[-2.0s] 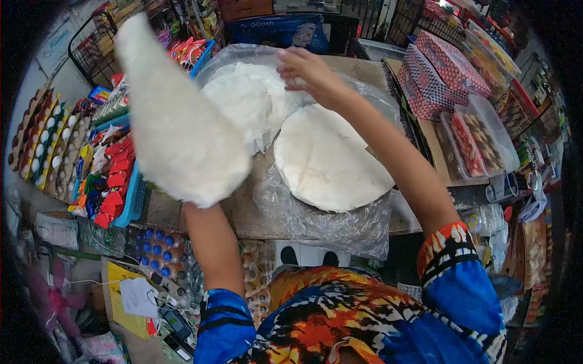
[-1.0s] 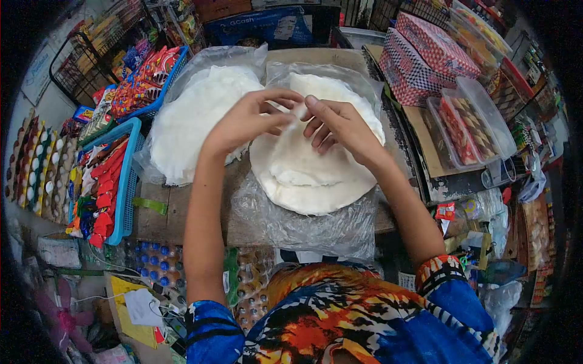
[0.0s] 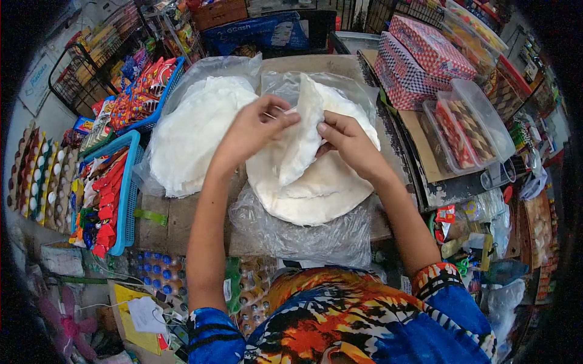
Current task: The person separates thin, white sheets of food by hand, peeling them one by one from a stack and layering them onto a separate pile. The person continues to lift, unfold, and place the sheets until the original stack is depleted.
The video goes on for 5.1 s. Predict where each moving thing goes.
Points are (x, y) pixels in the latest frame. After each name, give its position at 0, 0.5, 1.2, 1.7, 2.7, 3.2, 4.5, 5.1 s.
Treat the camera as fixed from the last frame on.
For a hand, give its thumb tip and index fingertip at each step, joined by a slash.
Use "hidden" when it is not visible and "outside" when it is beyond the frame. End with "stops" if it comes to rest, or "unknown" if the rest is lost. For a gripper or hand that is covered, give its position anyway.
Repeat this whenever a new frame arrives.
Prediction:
thin bunch of round white wrappers: (308, 132) (306, 136) (304, 139) (311, 144) (299, 147) (305, 155) (298, 153) (328, 115)
single thin white wrapper: hidden hidden hidden hidden hidden hidden (274, 137) (189, 131)
left hand: (291, 118)/(284, 112) (298, 122)/(293, 124) (276, 124)/(297, 107) (309, 122)/(308, 111) (282, 94)/(290, 86) (317, 139)/(310, 127) (276, 110)/(263, 99) (136, 117)/(128, 124)
right hand: (318, 125)/(308, 128) (314, 134)/(307, 135) (332, 129)/(328, 140) (317, 117)/(314, 123) (315, 141)/(313, 141) (321, 137)/(315, 123) (325, 120)/(317, 119) (385, 88)/(374, 84)

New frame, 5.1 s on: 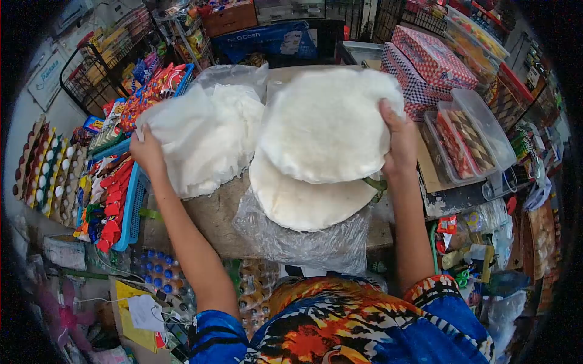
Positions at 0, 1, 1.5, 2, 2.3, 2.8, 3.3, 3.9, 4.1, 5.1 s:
thin bunch of round white wrappers: (328, 125) (337, 144) (316, 145) (331, 134) (307, 150) (310, 166) stops
single thin white wrapper: (196, 136) (214, 139) (204, 137) stops
left hand: (145, 120)/(138, 126) (160, 134)/(153, 129) (288, 130)/(282, 97) (255, 121)/(274, 90) (251, 101)/(268, 108) (266, 112)/(276, 117) stops
right hand: (382, 99)/(373, 95) (366, 106)/(358, 105) (337, 130)/(327, 124) (341, 93)/(320, 74) (331, 81)/(328, 79) (325, 113)/(328, 103) stops

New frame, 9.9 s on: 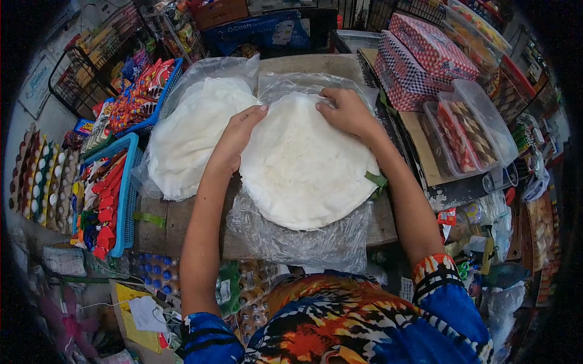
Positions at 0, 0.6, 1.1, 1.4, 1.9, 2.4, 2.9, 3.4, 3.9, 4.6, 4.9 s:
thin bunch of round white wrappers: (308, 160) (307, 160) (308, 161) (308, 161) (308, 162) (307, 162) (301, 138) (300, 139) (288, 134) (302, 129) (294, 134)
right hand: (321, 106)/(323, 95) (320, 105)/(322, 95) (320, 106)/(322, 95) (321, 106)/(323, 95) (320, 106)/(322, 95) (320, 106)/(324, 93) (342, 97)/(340, 101) (333, 98)/(335, 106) (311, 116)/(317, 122) (350, 93)/(354, 99) (307, 116)/(307, 119)

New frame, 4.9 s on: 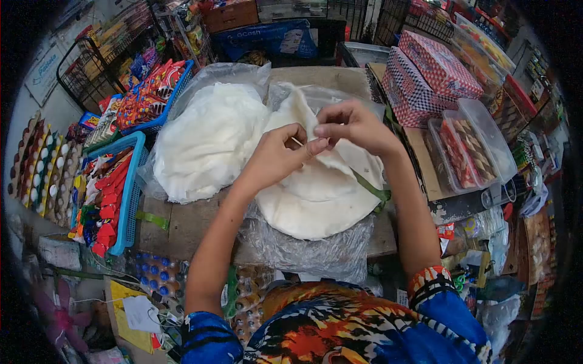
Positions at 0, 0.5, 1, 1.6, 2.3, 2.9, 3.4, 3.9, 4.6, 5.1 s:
thin bunch of round white wrappers: (305, 146) (306, 133) (314, 143) (306, 118) (315, 135) (318, 109) (368, 130) (307, 154) (306, 164) (307, 165)
single thin white wrapper: hidden hidden hidden (278, 126) (283, 144) (250, 120) (213, 139) (203, 144) stops
left hand: (316, 140)/(311, 146) (264, 124)/(264, 134) (297, 143)/(283, 150) (250, 114)/(252, 118) (269, 108)/(283, 105) (220, 94)/(213, 96) (158, 127)/(141, 128) (261, 121)/(268, 117) (325, 155)/(326, 152) (327, 149)/(326, 156)
right hand: (319, 129)/(318, 131) (351, 118)/(356, 122) (322, 107)/(321, 101) (352, 85)/(349, 85) (334, 105)/(339, 91) (369, 73)/(364, 74) (389, 69)/(383, 69) (344, 89)/(342, 86) (351, 132)/(340, 112) (337, 144)/(343, 147)

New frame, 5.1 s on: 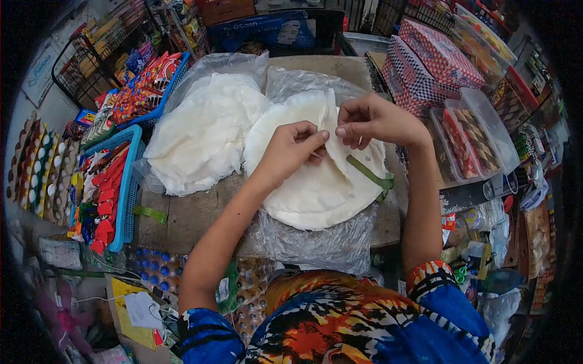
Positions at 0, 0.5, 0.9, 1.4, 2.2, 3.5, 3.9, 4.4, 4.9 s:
thin bunch of round white wrappers: (308, 153) (308, 154) (304, 153) (301, 154) (300, 153) (303, 147) (303, 149) (298, 123) (303, 140)
left hand: (328, 137)/(327, 144) (330, 138)/(333, 133) (340, 151)/(331, 134) (335, 148)/(328, 139) (318, 140)/(318, 141) (303, 131)/(294, 136) (301, 130)/(296, 130) (266, 111)/(258, 114) (281, 123)/(270, 82)
right hand: (339, 131)/(344, 134) (338, 131)/(344, 142) (343, 133)/(340, 138) (339, 134)/(337, 139) (336, 129)/(340, 138) (330, 128)/(337, 133) (311, 127)/(334, 130) (353, 103)/(354, 107) (337, 118)/(346, 121)

